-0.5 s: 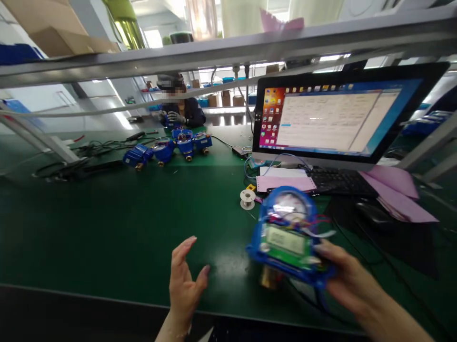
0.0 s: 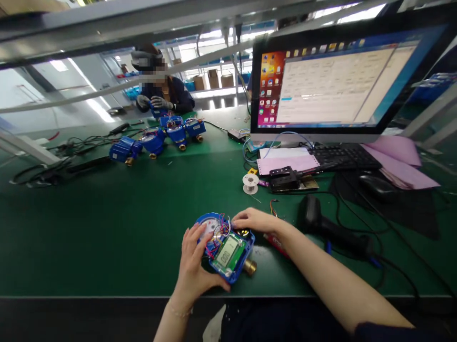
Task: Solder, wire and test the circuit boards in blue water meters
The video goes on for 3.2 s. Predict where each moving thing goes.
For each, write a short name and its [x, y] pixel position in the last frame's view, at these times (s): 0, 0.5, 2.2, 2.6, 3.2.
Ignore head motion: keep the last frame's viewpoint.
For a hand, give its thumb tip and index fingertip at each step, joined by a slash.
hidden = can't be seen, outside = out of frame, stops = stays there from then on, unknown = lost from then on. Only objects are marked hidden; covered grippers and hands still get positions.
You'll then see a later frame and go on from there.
blue water meter with open circuit board: [224, 247] [227, 235] [231, 232] stops
multicolored test leads with clips: [274, 212] [274, 219] [271, 308] [268, 302] [265, 293]
left hand: [232, 282]/[212, 233] [241, 255]/[217, 233] [239, 275]/[243, 273] [243, 264]/[245, 262] [240, 257]/[243, 256]
right hand: [234, 225]/[237, 226] [277, 224]/[281, 228] [292, 320]/[279, 317] [291, 310]/[279, 311] [288, 301]/[277, 304]

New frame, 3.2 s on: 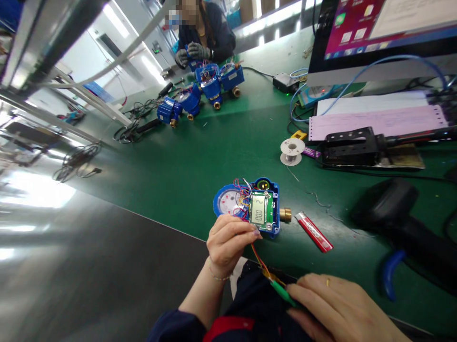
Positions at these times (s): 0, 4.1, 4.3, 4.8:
multicolored test leads with clips: [275, 284] [269, 272] [285, 285] [280, 285]
black barcode scanner: [406, 226] [406, 226] [401, 226] [354, 244]
right hand: [304, 307]/[290, 297] outside [427, 256]/[415, 216] [401, 274]/[371, 261]

